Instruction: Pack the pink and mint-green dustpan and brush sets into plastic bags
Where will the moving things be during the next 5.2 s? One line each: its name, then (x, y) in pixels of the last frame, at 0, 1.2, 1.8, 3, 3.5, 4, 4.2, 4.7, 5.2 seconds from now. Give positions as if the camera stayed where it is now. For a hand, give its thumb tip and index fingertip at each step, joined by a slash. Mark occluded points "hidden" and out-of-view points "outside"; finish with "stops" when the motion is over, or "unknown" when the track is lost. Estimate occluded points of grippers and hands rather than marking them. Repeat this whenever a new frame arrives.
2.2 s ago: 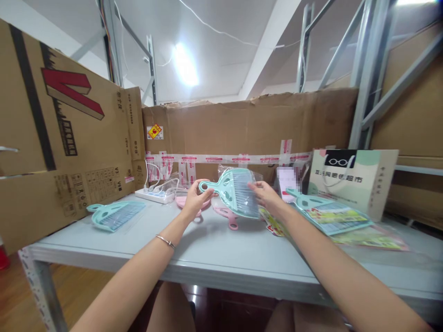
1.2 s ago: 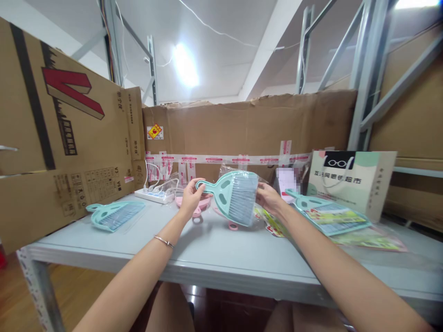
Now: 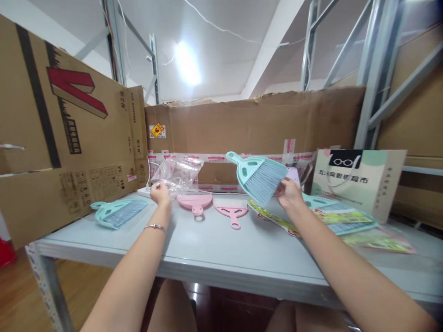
mint-green hand brush: (258, 176) (231, 196) (241, 175) (228, 212) stops
mint-green dustpan: (256, 178) (228, 193) (192, 174) (204, 198) stops
mint-green hand brush: (332, 211) (332, 211) (332, 211) (324, 210) (283, 190) (219, 195) (217, 194) (219, 188) (222, 187)
mint-green dustpan: (338, 217) (338, 217) (338, 217) (328, 215) (286, 194) (221, 200) (219, 199) (221, 191) (225, 190)
clear plastic bag: (345, 219) (345, 219) (345, 219) (336, 220) (291, 201) (225, 205) (224, 205) (226, 197) (231, 194)
colorful paper label card: (344, 218) (344, 218) (344, 218) (332, 216) (289, 193) (221, 197) (219, 199) (224, 192) (232, 191)
right hand: (275, 182)/(279, 177) (227, 192)/(228, 186) (243, 189)/(231, 185) (346, 207)/(351, 213) (305, 186)/(307, 188) (229, 192)/(230, 184) (227, 204)/(224, 196) (234, 193)/(238, 190) (241, 185)/(241, 187)

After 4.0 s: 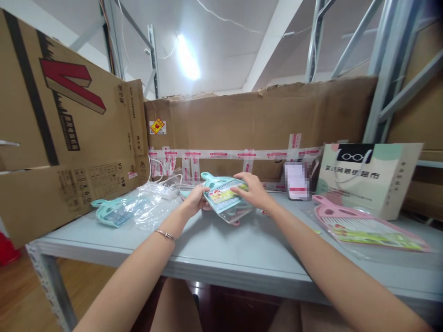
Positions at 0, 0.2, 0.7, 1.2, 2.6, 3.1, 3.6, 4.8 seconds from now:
mint-green hand brush: (224, 192) (222, 190) (224, 184) (228, 183) (228, 184) (231, 184) (229, 181) (223, 177)
mint-green dustpan: (226, 196) (224, 195) (226, 187) (231, 186) (231, 188) (234, 188) (233, 185) (226, 181)
clear plastic bag: (230, 202) (229, 202) (232, 193) (238, 190) (238, 191) (241, 190) (242, 187) (235, 182)
colorful paper label card: (226, 194) (224, 196) (230, 188) (238, 187) (245, 190) (248, 189) (293, 176) (266, 214)
left hand: (212, 189)/(209, 189) (210, 189)/(207, 186) (216, 186)/(207, 183) (219, 190)/(211, 182) (218, 189)/(210, 183) (220, 191)/(212, 184) (216, 188)/(211, 182) (212, 182)/(207, 177)
right hand: (232, 188)/(233, 180) (231, 200)/(227, 192) (238, 190)/(241, 186) (245, 181)/(245, 183) (247, 182)/(245, 182) (249, 180)/(249, 180) (292, 174)/(290, 178) (245, 181)/(246, 185)

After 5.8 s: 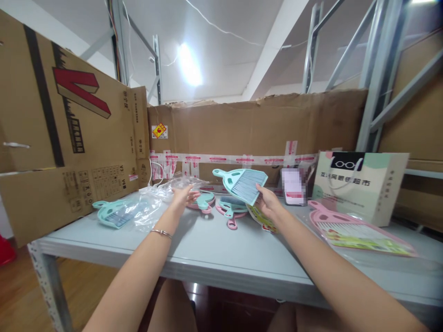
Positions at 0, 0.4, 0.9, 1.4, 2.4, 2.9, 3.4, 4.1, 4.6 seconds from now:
mint-green hand brush: (242, 183) (233, 186) (226, 185) (238, 193) (255, 182) (255, 182) (230, 203) (234, 200) (233, 201)
mint-green dustpan: (246, 186) (236, 190) (228, 190) (233, 189) (197, 189) (195, 188) (189, 185) (196, 187) (203, 194)
clear plastic bag: (173, 188) (159, 203) stops
left hand: (193, 183)/(179, 185) (215, 187)/(212, 188) (218, 187)/(217, 188) (234, 206)/(229, 193) (179, 175)/(182, 176) (172, 176)/(175, 179) (171, 175)/(172, 175) (193, 174)/(179, 170) (193, 194)/(200, 183)
right hand: (254, 186)/(253, 185) (247, 187)/(244, 188) (239, 185)/(248, 178) (230, 189)/(235, 180) (261, 179)/(263, 176) (264, 177)/(262, 174) (236, 206)/(229, 203) (249, 202)/(238, 198) (251, 203)/(239, 196)

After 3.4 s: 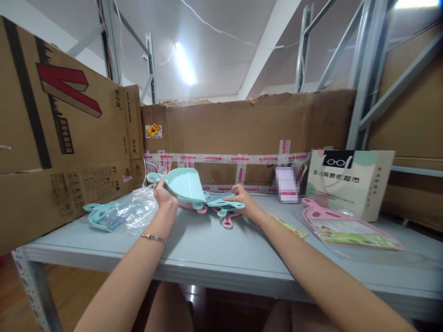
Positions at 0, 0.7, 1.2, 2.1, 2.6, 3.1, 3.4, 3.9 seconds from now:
mint-green dustpan: (183, 185) (190, 187) (198, 194) (198, 193) (200, 194) (199, 180) (205, 181) (194, 229)
left hand: (165, 175)/(166, 175) (187, 174)/(173, 171) (188, 195)/(194, 183) (189, 187)/(195, 181) (202, 194)/(201, 195) (194, 182)/(196, 183) (179, 173)/(175, 182) (176, 175)/(169, 187)
right hand: (231, 205)/(224, 202) (244, 201)/(233, 198) (246, 202)/(235, 195) (304, 195)/(308, 192) (292, 193)/(289, 192) (289, 192)/(284, 192) (285, 189)/(279, 188) (196, 205)/(197, 194)

